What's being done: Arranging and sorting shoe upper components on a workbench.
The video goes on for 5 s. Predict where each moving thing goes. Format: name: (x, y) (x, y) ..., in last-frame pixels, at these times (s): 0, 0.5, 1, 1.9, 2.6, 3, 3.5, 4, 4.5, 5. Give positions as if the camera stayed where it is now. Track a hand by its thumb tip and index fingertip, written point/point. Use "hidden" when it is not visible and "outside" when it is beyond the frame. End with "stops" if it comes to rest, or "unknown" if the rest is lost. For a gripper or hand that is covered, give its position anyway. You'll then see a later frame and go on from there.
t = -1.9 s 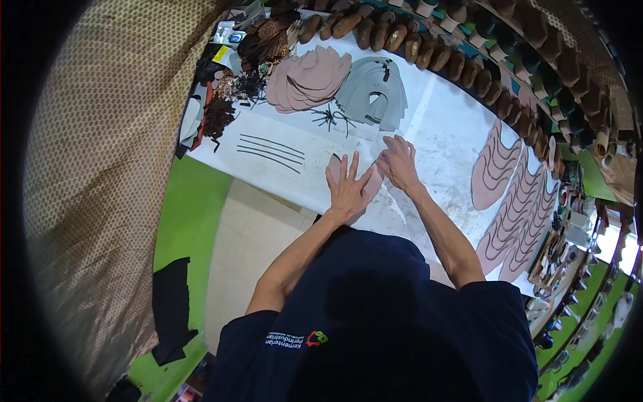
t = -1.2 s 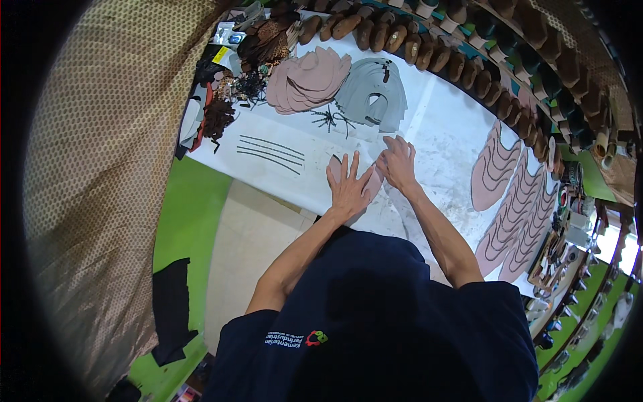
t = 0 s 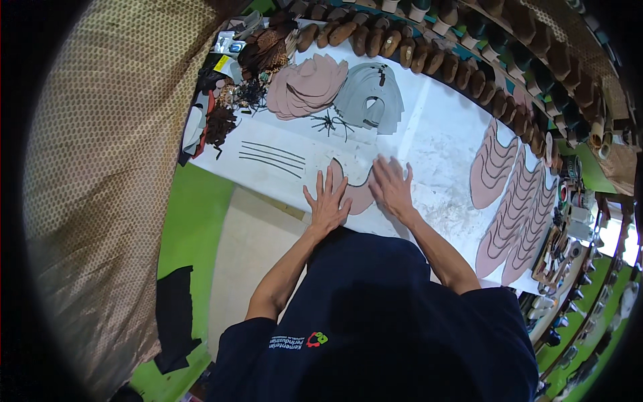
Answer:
pink shoe upper with black trim: (357, 198) (351, 199) (347, 199) (352, 198) (354, 199) (372, 206) (409, 255) (448, 254) (469, 227) (477, 210)
left hand: (350, 202)/(346, 177) (342, 195)/(341, 170) (332, 180)/(335, 158) (334, 183)/(320, 162) (332, 179)/(328, 178) (347, 186)/(342, 183) (389, 225)/(384, 220) (431, 222)/(426, 217) (447, 198)/(442, 193) (453, 182)/(448, 178)
right hand: (372, 183)/(375, 163) (360, 202)/(358, 184) (346, 206)/(341, 186) (368, 187)/(377, 171) (378, 182)/(382, 182) (395, 190)/(398, 191) (433, 243)/(436, 241) (469, 244)/(470, 243) (484, 220)/(485, 219) (490, 204)/(490, 204)

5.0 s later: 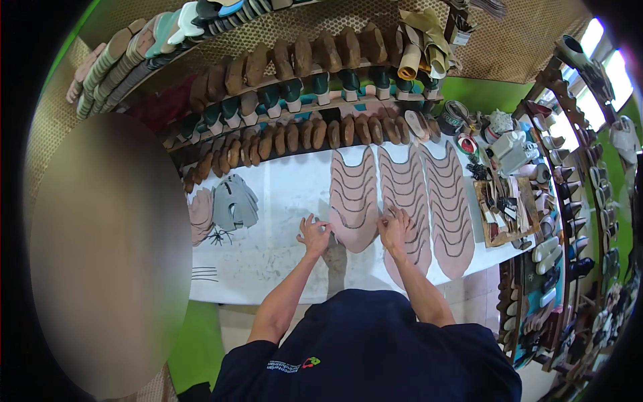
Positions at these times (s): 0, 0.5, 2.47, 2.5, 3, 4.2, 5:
pink shoe upper: hidden hidden hidden hidden hidden (203, 213) (192, 197)
left hand: (333, 227)/(329, 226) (333, 222)/(330, 222) (344, 240)/(334, 220) (341, 242)/(331, 222) (280, 274)/(264, 258) (229, 256)/(222, 240) (231, 241)/(224, 224)
right hand: (378, 222)/(381, 221) (377, 219)/(381, 219) (359, 240)/(366, 218) (356, 241)/(363, 220) (295, 265)/(293, 255) (217, 219)/(218, 215) (194, 180)/(194, 174)

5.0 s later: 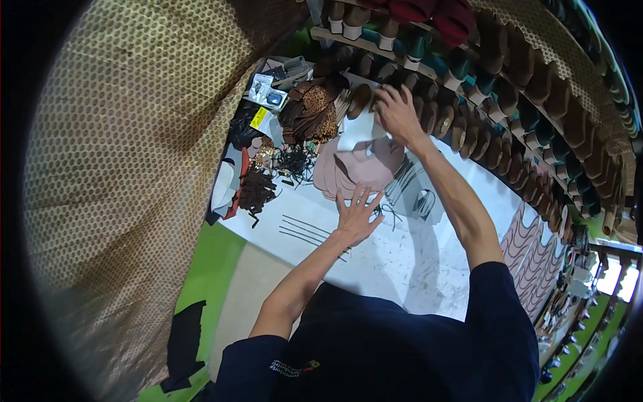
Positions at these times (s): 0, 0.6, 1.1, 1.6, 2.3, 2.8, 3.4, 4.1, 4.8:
pink shoe upper: (362, 133) (406, 130) (418, 246) (379, 287) stops
thin black strip: (314, 227) (314, 227) (314, 227) (314, 227) (314, 227) (326, 225) (325, 222) (354, 246) (391, 281)
left hand: (383, 218)/(382, 190) (369, 214)/(371, 186) (355, 226)/(360, 199) (356, 279)/(370, 269) (319, 239)/(322, 230) (313, 230)/(315, 219) (292, 213)/(294, 208) (322, 223)/(321, 221) (368, 251)/(367, 249)
right hand: (379, 113)/(380, 104) (410, 125)/(411, 121) (421, 235)/(421, 229) (380, 288)/(384, 283) (360, 254)/(363, 251) (348, 230)/(352, 229) (361, 235)/(362, 233) (385, 263)/(391, 261) (418, 298)/(418, 298)

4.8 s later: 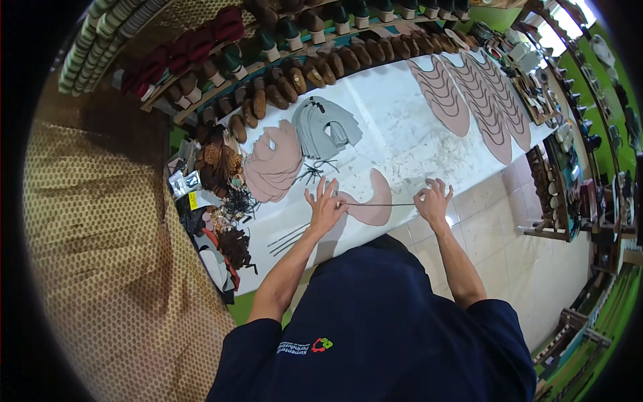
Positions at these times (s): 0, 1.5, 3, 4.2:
thin black strip: (380, 205) (369, 195) (363, 192) (366, 196)
left hand: (344, 207)/(343, 206) (337, 208)/(338, 197) (343, 209)/(340, 193) (342, 207)/(343, 194)
right hand: (419, 197)/(419, 197) (346, 192)/(347, 191) (358, 196)/(359, 194) (355, 199)/(360, 198)

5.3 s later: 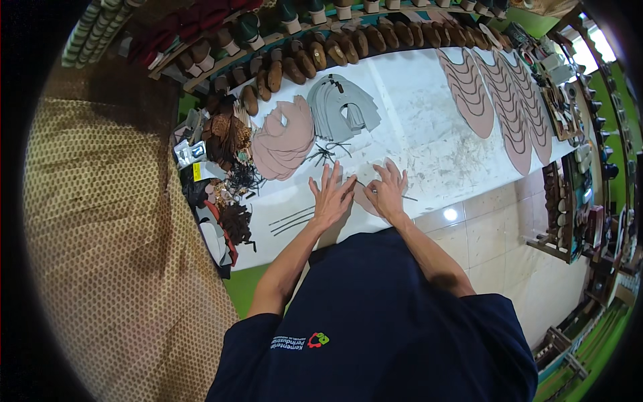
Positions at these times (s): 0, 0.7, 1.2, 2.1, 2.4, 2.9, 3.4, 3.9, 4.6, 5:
right hand: (366, 190)/(371, 189) (364, 193)/(369, 191) (363, 193)/(368, 190) (371, 194)/(373, 193) (369, 196)/(372, 196) (369, 196)/(373, 196) (381, 201)/(385, 196) (376, 207)/(381, 206) (379, 206)/(383, 204) (382, 202)/(385, 201)

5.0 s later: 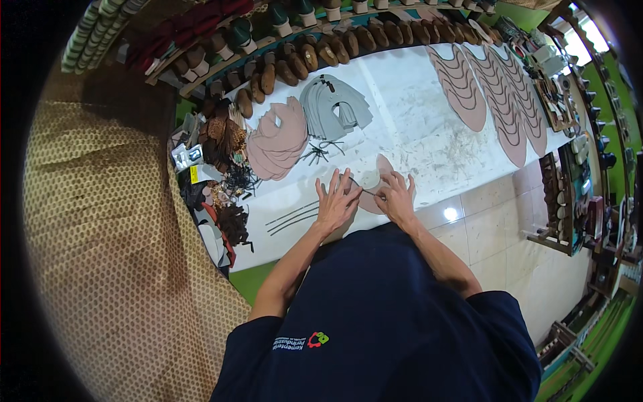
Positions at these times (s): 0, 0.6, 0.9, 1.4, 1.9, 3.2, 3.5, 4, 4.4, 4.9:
thin black strip: (373, 193) (372, 190) (372, 190) (373, 189) (372, 188) (381, 190) (384, 185) (380, 187) stops
left hand: (357, 201)/(362, 189) (357, 202)/(360, 188) (357, 203)/(362, 188) (357, 203)/(364, 188) (358, 204)/(367, 188) (373, 207)/(372, 189) unknown
right hand: (377, 198)/(380, 196) (379, 194)/(382, 192) (379, 193)/(382, 192) (379, 190)/(381, 189) (379, 188)/(381, 187) (397, 192)/(401, 190) (416, 179)/(415, 175) (396, 187)/(396, 184) (392, 182)/(394, 178) (390, 178)/(391, 174)

